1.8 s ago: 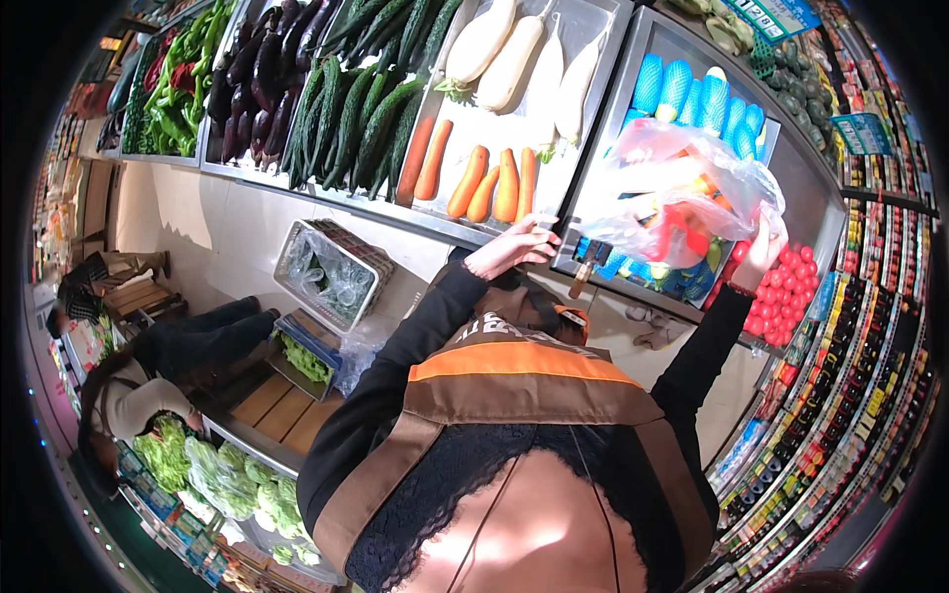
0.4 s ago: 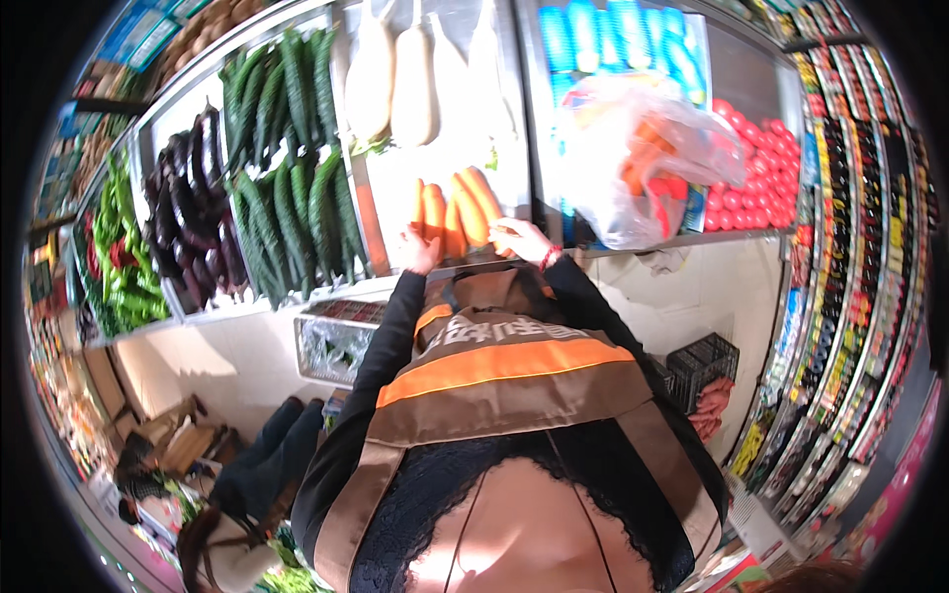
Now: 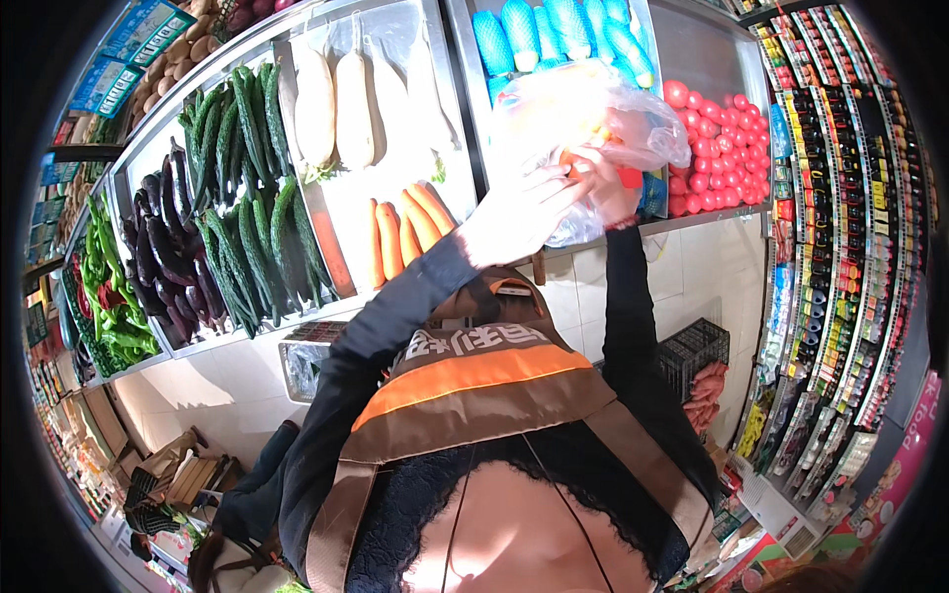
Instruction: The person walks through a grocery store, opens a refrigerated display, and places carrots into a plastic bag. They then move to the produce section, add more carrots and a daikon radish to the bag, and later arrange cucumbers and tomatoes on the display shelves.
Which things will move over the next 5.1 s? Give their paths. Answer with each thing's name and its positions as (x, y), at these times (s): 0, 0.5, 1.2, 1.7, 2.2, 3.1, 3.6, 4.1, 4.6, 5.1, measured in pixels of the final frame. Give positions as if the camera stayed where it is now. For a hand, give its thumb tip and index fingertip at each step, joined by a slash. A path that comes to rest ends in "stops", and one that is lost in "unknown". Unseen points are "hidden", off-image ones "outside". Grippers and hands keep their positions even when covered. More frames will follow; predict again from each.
clear plastic bag with red print: (590, 141) (567, 145) (557, 144) (573, 143) stops
pair of carrots: hidden (589, 150) (583, 156) (568, 156) (547, 186) (518, 181) (357, 216) (357, 227) (352, 239) (351, 244)
pair of large carrots: hidden hidden hidden (613, 126) (613, 126) (613, 126) (614, 139) (615, 150) (615, 159) (582, 196)
left hand: (545, 213)/(565, 186) (530, 211)/(534, 156) (553, 233)/(558, 220) (515, 227)/(519, 217) (511, 170)/(564, 192) (529, 269)/(552, 225) (386, 238)/(368, 236) (384, 252)/(360, 260) (377, 264)/(346, 264) (420, 225)/(369, 206)
right hand: (586, 156)/(583, 145) (613, 115)/(610, 103) (577, 121)/(595, 109) (551, 166)/(567, 143) (563, 237)/(549, 219) (597, 176)/(586, 143) (615, 127)/(620, 104) (615, 135)/(617, 114) (612, 151)/(610, 127) (596, 244)/(620, 219)

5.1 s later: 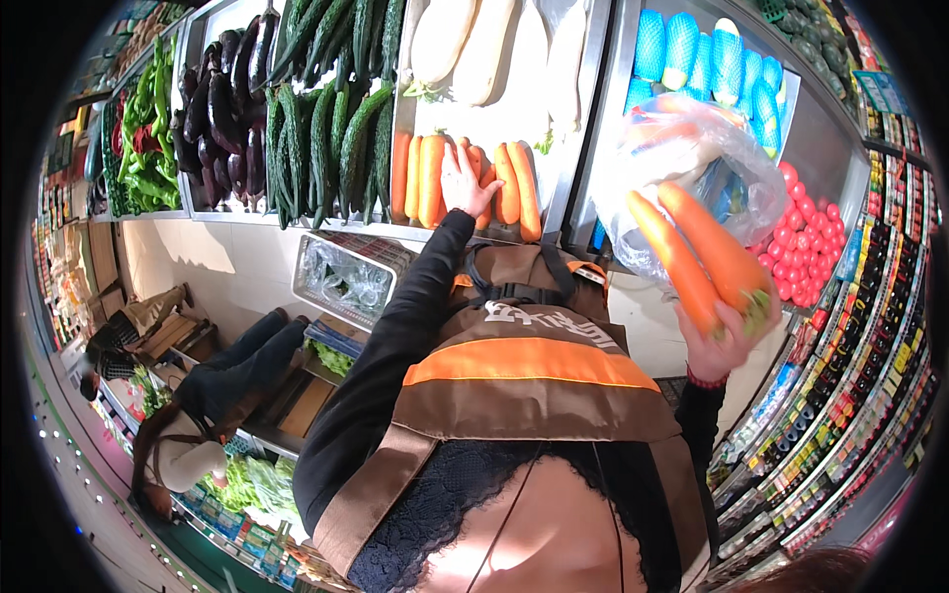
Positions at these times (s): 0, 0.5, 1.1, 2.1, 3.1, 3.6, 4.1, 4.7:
pair of large carrots: (700, 259) (655, 347) (665, 376) (503, 205) (463, 182) stops
handful of carrots: (473, 178) (471, 172) (472, 176) (384, 245) (427, 228) (420, 226) (423, 187) (419, 178)
left hand: (502, 183)/(458, 143) (493, 197)/(455, 148) (500, 187)/(460, 138) (357, 225)/(376, 181) (441, 206)/(440, 190) (430, 196)/(439, 189) (432, 175)/(417, 134) (449, 221)/(445, 199)
right hand: (682, 299)/(718, 295) (642, 402)/(701, 380) (655, 419)/(709, 405) (494, 253)/(501, 207) (474, 194)/(493, 200) (487, 200)/(504, 201) (481, 177)/(491, 159) (482, 179)/(487, 177)

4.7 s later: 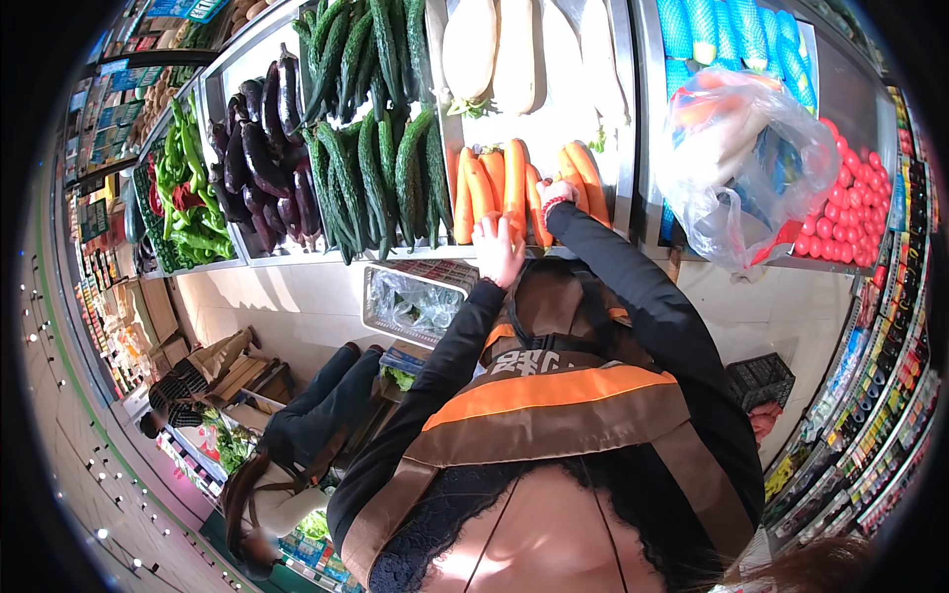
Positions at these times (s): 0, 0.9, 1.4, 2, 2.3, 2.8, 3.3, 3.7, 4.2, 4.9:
pair of large carrots: (523, 193) (523, 193) (523, 193) (512, 179) (553, 188) stops
handful of carrots: (479, 196) (480, 199) (480, 199) (464, 198) (466, 198) (489, 187) (486, 181) (492, 187) (493, 185) (505, 182)
pair of carrots: hidden hidden hidden hidden hidden hidden hidden (705, 101) (687, 95) (684, 104)
carrot: (572, 181) (569, 183) (552, 185) (524, 203) (535, 203) hidden hidden hidden hidden hidden
slender carrot: (592, 182) (585, 178) (581, 190) (571, 204) (594, 212) (580, 187) stops
left hand: (517, 234)/(510, 212) (598, 182)/(548, 178) (586, 181)/(543, 172) (507, 181)/(447, 166) (518, 183)/(458, 170) (515, 191)/(474, 170) (502, 190)/(474, 166) (483, 182)/(456, 165) (537, 213)/(517, 194) (530, 217)/(509, 214)
right hand: (540, 187)/(544, 184) (566, 192)/(585, 176) (566, 186)/(564, 161) (524, 218)/(517, 194) (560, 211)/(585, 180) (571, 186)/(587, 150) (742, 123)/(741, 110) (729, 93)/(735, 76) (700, 79)/(698, 50) (701, 107)/(688, 72)

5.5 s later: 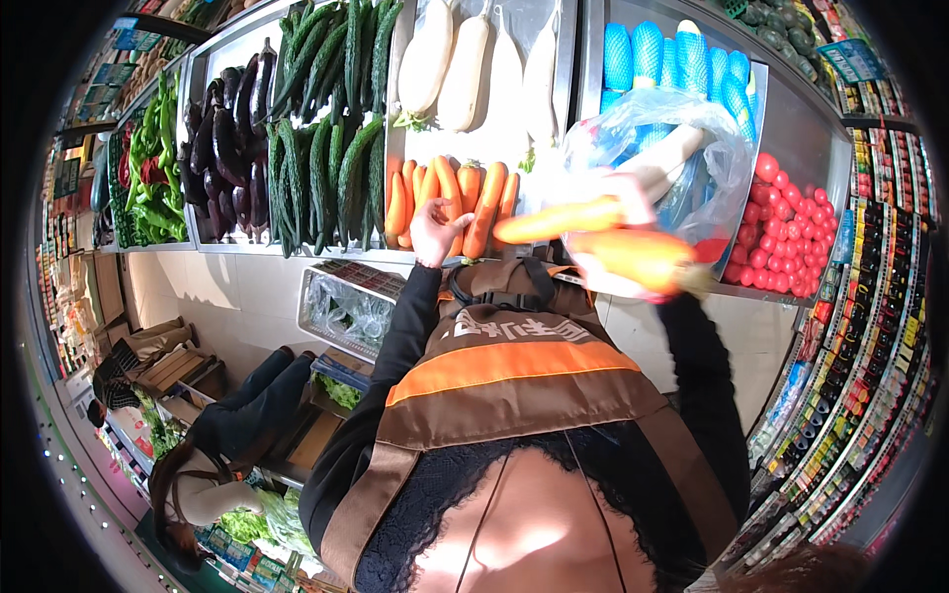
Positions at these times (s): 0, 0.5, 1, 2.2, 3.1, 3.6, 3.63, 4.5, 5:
clear plastic bag with red print: (660, 178) (660, 178) (660, 178) (660, 178) (683, 190) (654, 180) (656, 180) (638, 184) (619, 188)
pair of carrots: (601, 237) (500, 221) (496, 208) (518, 205) stops
white daikon radish: (663, 160) (663, 160) (663, 160) (663, 160) (680, 179) (733, 186) (734, 186) (461, 65) (475, 55)
white daikon radish: hidden hidden hidden hidden hidden (640, 197) (640, 197) (641, 199) (663, 190)
left hand: (469, 219)/(446, 207) (442, 246)/(429, 235) (456, 186)/(451, 179) (488, 209)/(493, 191) (508, 206)/(503, 190) (596, 225)/(599, 203) (595, 222)/(603, 199) (430, 41)/(433, 44) (487, 41)/(472, 53)
right hand: (568, 258)/(554, 207) (507, 242)/(491, 233) (493, 220)/(482, 213) (558, 228)/(554, 211) (692, 189)/(701, 168) (726, 197)/(736, 177) (728, 199)/(737, 180) (669, 204)/(652, 191) (655, 189)/(657, 186)

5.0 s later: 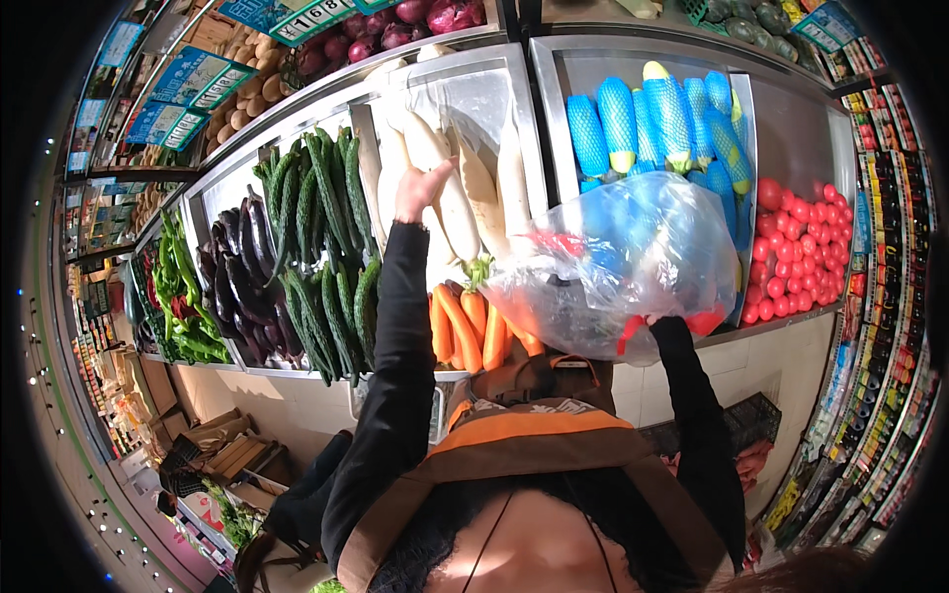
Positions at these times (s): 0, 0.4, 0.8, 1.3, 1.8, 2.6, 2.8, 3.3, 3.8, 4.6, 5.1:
clear plastic bag with red print: (620, 267) (627, 274) (672, 256) (672, 287) (658, 277) (555, 276) (396, 303) (381, 339) (411, 316) (429, 439) (448, 485)
white daikon radish: (442, 185) (419, 182) (451, 175) (432, 214) stops
white daikon radish: (654, 293) (671, 292) (693, 292) (706, 310) (712, 336) (733, 103) (550, 57) (446, 223) (441, 260) stops
left hand: (449, 165)/(440, 176) (426, 158)/(428, 155) (488, 193)/(438, 162) (640, 365)/(649, 284) (572, 323)/(579, 279) (430, 371)/(429, 352) (370, 433)/(358, 413) (394, 465)/(380, 448) (444, 474)/(420, 441) (427, 522)/(406, 516) (438, 565)/(432, 553)
right hand: (654, 262)/(658, 253) (678, 264)/(682, 249) (707, 277)/(690, 271) (717, 333)/(709, 299) (715, 378)/(731, 319) (664, 177)/(749, 130) (547, 110)/(588, 51) (462, 254)/(460, 205) (468, 343)/(450, 311) (422, 493)/(422, 485) (433, 518)/(433, 513)

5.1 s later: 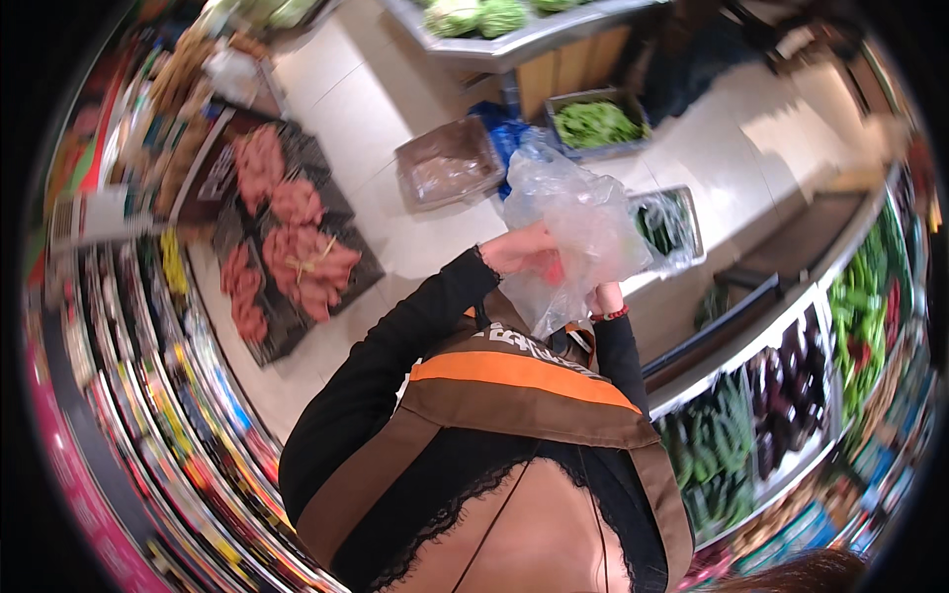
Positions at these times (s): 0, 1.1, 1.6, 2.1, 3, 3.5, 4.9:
clear plastic bag with red print: (571, 234) (437, 164) (458, 162) (458, 162) hidden hidden hidden
left hand: (569, 250)/(580, 229) (413, 148)/(393, 153) (372, 102)/(409, 100) (532, 160)/(555, 157) (600, 229)/(586, 235) (616, 299)/(622, 307) (544, 204)/(549, 197)
right hand: (591, 260)/(589, 242) (496, 191)/(499, 192) (563, 242)/(557, 242) (620, 321)/(613, 310) (590, 342)/(581, 337) (554, 340)/(550, 326) (562, 411)/(560, 415)

